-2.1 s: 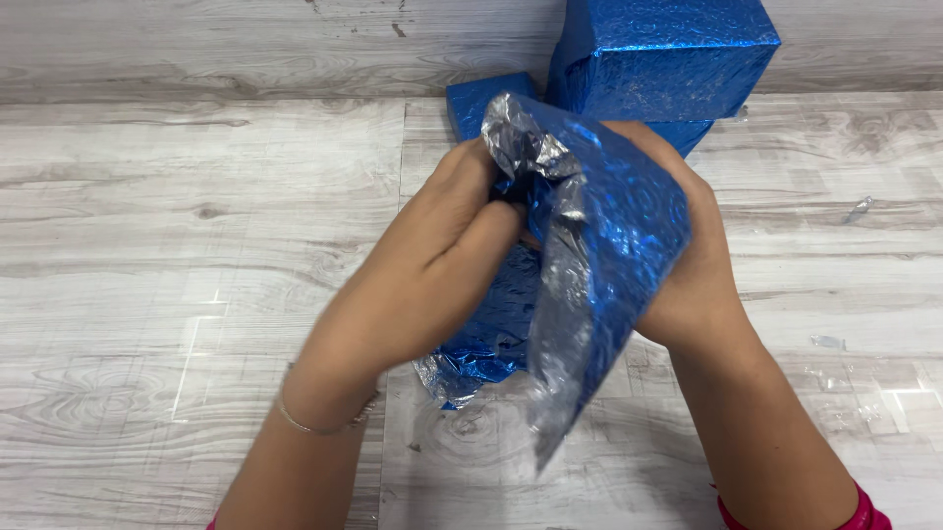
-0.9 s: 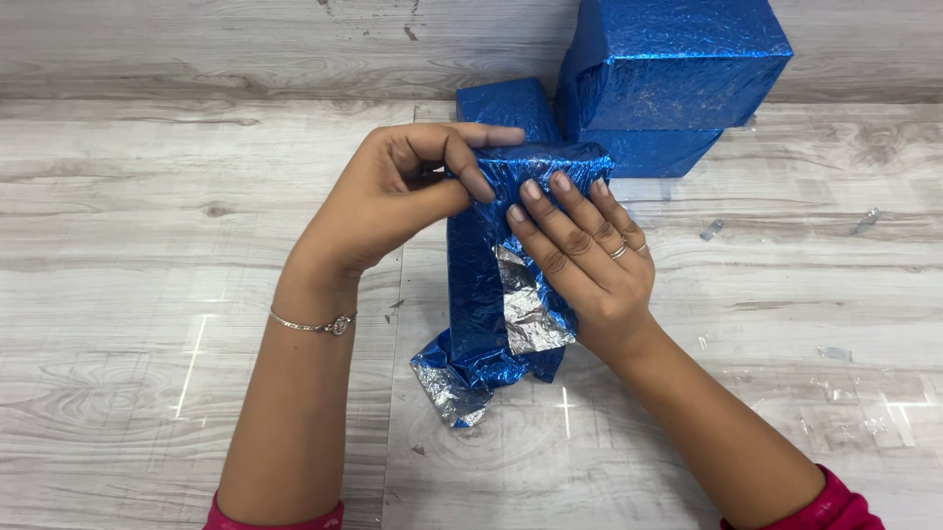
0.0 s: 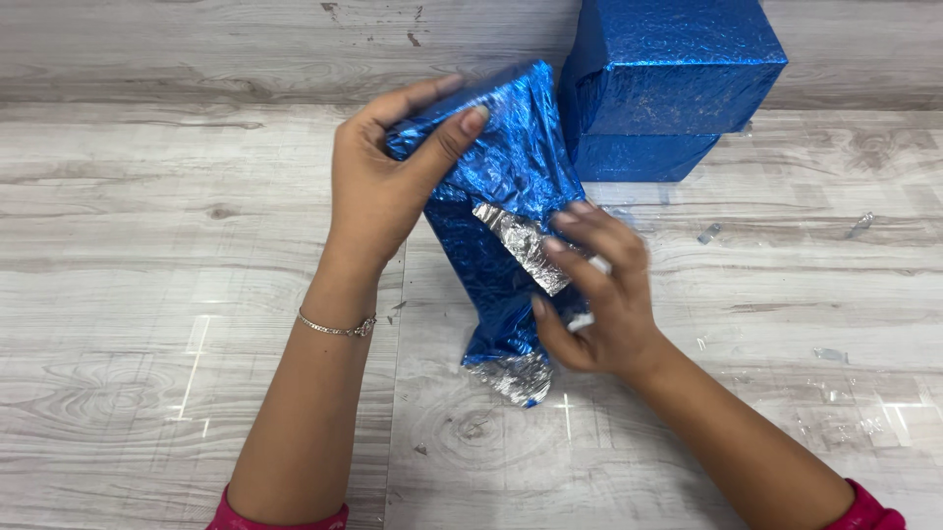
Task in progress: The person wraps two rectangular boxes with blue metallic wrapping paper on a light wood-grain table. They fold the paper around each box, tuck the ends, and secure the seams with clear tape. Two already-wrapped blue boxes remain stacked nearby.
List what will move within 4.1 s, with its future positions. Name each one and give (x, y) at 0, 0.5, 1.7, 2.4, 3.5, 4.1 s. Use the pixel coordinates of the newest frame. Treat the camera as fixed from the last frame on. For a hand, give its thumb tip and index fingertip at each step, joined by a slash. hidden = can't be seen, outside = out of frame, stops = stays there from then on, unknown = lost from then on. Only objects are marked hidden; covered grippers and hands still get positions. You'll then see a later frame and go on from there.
box partly wrapped in blue foil paper: (504, 218) (489, 242) (492, 305) (490, 311) stops
left hand: (479, 122)/(467, 85) (427, 183)/(407, 163) (420, 291)/(426, 234) (449, 307)/(428, 239) (472, 329)/(438, 248) (424, 330)/(383, 328)
right hand: (541, 282)/(549, 230) (529, 221)/(542, 194) (485, 297)/(470, 271) (458, 280)/(493, 239) (466, 280)/(460, 274) (426, 350)/(452, 314)

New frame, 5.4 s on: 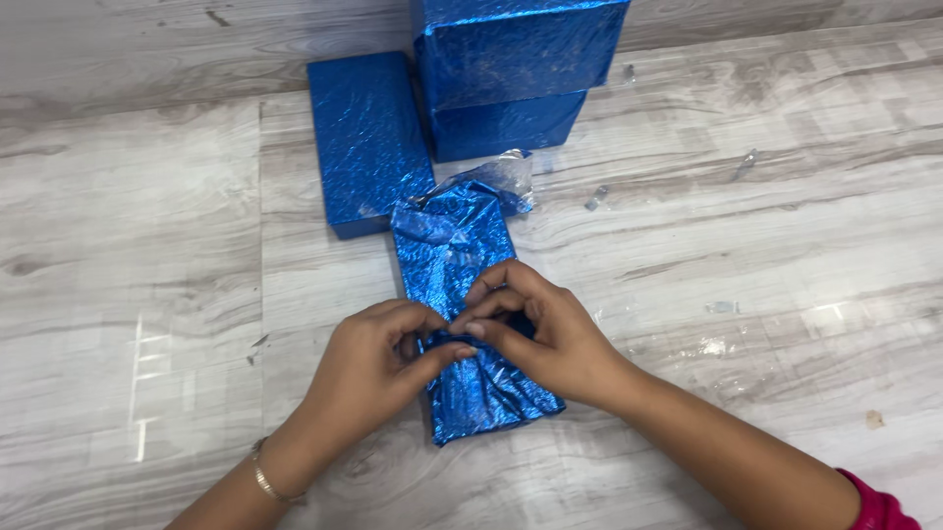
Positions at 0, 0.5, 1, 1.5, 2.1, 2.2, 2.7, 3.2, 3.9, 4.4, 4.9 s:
box partly wrapped in blue foil paper: (474, 321) (476, 312) (471, 319) (478, 305) stops
left hand: (466, 358)/(443, 338) (470, 334)/(460, 327) (463, 340)/(454, 319) (490, 439)/(504, 369) stops
right hand: (477, 328)/(475, 299) (511, 366)/(519, 355) (510, 364)/(528, 358) (581, 330)/(570, 317) (645, 320)/(646, 297) (641, 325)/(638, 301) (664, 331)/(655, 322) (649, 340)/(646, 320) (639, 331)/(645, 325) (639, 336)/(645, 321) (654, 329)/(645, 315)

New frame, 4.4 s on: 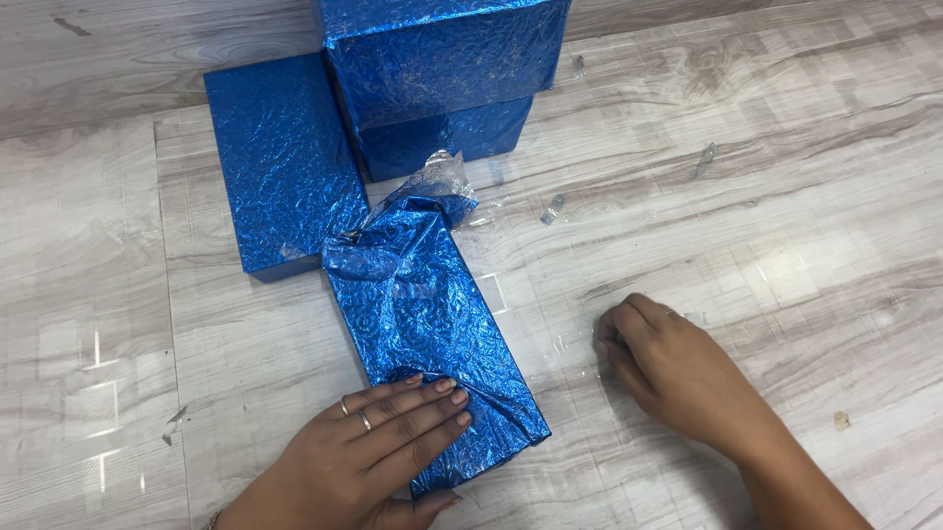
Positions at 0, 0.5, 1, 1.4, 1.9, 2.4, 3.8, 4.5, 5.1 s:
box partly wrapped in blue foil paper: (432, 340) (433, 340) (432, 341) (433, 337) (434, 341) (427, 351) (433, 346) (436, 347) (342, 325)
piece of clear tape: (602, 336) (602, 336) (602, 336) (598, 332) (599, 342) (551, 416) (400, 379) hidden hidden
left hand: (454, 494)/(464, 419) (453, 497)/(466, 421) (454, 494)/(464, 419) (450, 492)/(463, 416) (454, 496)/(468, 419) (427, 430)/(410, 352) (440, 422)/(423, 389) (412, 369)/(335, 294) (384, 414)/(298, 340)
right hand: (603, 352)/(608, 334) (618, 344)/(607, 329) (617, 366)/(603, 346) (599, 344)/(605, 326) (598, 357)/(606, 340) (603, 414)/(589, 381) (437, 372)/(446, 296) (437, 329)/(464, 261) (406, 425)/(391, 365)

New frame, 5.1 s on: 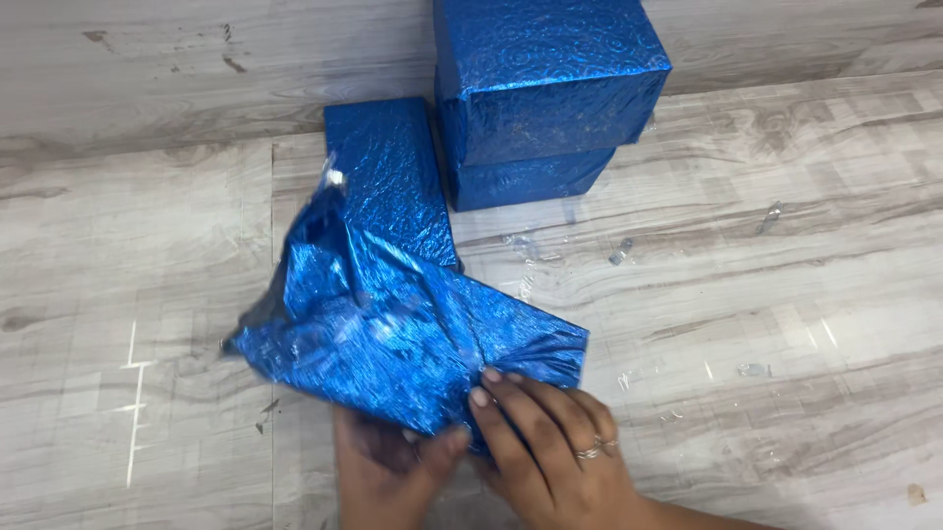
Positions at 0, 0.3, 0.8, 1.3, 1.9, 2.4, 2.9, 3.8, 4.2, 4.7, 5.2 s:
box partly wrapped in blue foil paper: (427, 346) (455, 304) (509, 388) (522, 384) (527, 293) (555, 291) (525, 285) (544, 278) (535, 295) (540, 304) (555, 367)
left hand: (457, 435)/(381, 355) (455, 427)/(371, 319) (466, 435)/(464, 388) (491, 460)/(481, 381) (476, 339)/(479, 253) (475, 324)/(515, 181) (314, 207)/(316, 212) (545, 268)/(507, 246) (525, 263)/(511, 239) (528, 253)/(527, 230) (554, 315)/(549, 289)
right hand: (482, 448)/(480, 388) (536, 411)/(555, 320) (546, 369)/(551, 318) (569, 410)/(546, 318) (606, 342)/(609, 260) (551, 357)/(588, 233) (577, 328)/(670, 213) (587, 296)/(612, 223) (606, 323)/(588, 289) (624, 316)/(653, 267) (629, 345)/(674, 246)

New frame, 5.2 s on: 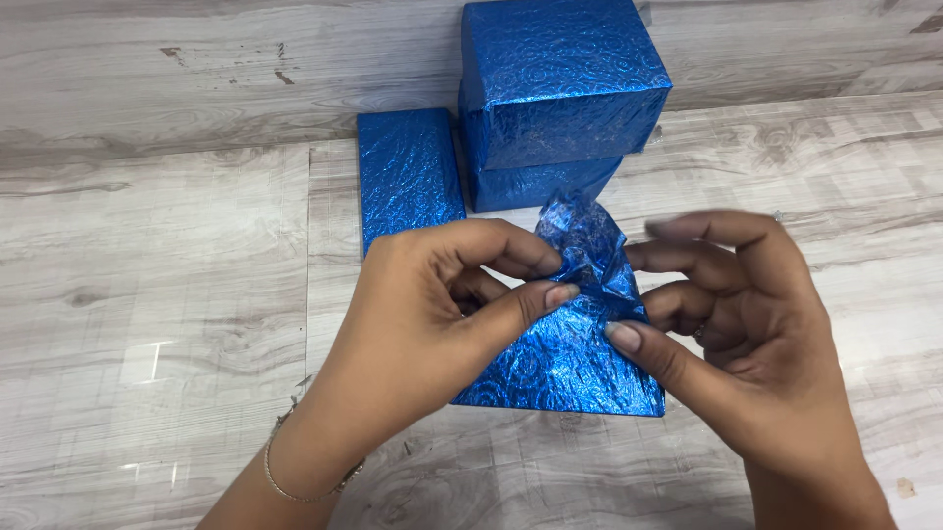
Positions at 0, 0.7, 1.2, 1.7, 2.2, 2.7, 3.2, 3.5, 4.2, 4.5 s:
box partly wrapped in blue foil paper: (560, 346) (559, 322) (572, 308) (603, 283) (558, 284) (587, 334) (519, 312) (513, 308) (545, 312) (544, 316)
left hand: (560, 298)/(556, 276) (426, 330)/(467, 278) (480, 366)/(511, 241) (573, 384)/(538, 162) (574, 290)/(508, 189) (575, 322)/(523, 241) (525, 293)/(501, 189) (503, 258)/(478, 166) (536, 287)/(516, 201) (526, 361)/(501, 188)
right hand: (628, 329)/(670, 240) (626, 309)/(626, 285) (663, 282)/(694, 278) (556, 391)/(692, 182) (584, 318)/(617, 209) (658, 297)/(669, 237) (642, 306)/(734, 250) (557, 343)/(566, 321) (592, 313)/(631, 258) (608, 297)/(608, 219)

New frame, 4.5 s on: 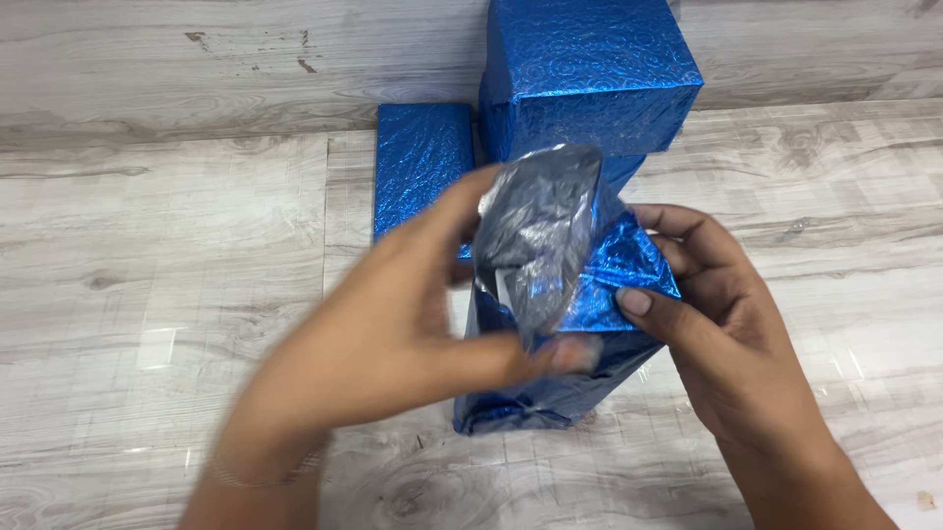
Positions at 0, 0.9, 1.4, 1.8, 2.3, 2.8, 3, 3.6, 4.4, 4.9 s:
box partly wrapped in blue foil paper: (567, 317) (595, 303) (600, 308) (577, 303) (574, 312) (565, 337) (565, 337) (555, 330) (567, 316) (563, 314)
left hand: (554, 363)/(529, 187) (549, 273)/(530, 185) (554, 330)/(553, 228) (498, 264)/(532, 214) (524, 316)/(523, 290) (535, 313)/(529, 278) (512, 310)/(546, 259) (522, 298)/(540, 297) (553, 308)/(566, 312) (564, 312)/(565, 319)
right hand: (630, 299)/(630, 221) (633, 297)/(651, 210) (632, 313)/(646, 235) (645, 302)/(646, 250) (642, 310)/(651, 238) (643, 329)/(641, 315) (640, 331)/(666, 330) (596, 322)/(591, 319) (600, 280)/(595, 276) (594, 289)/(594, 293)

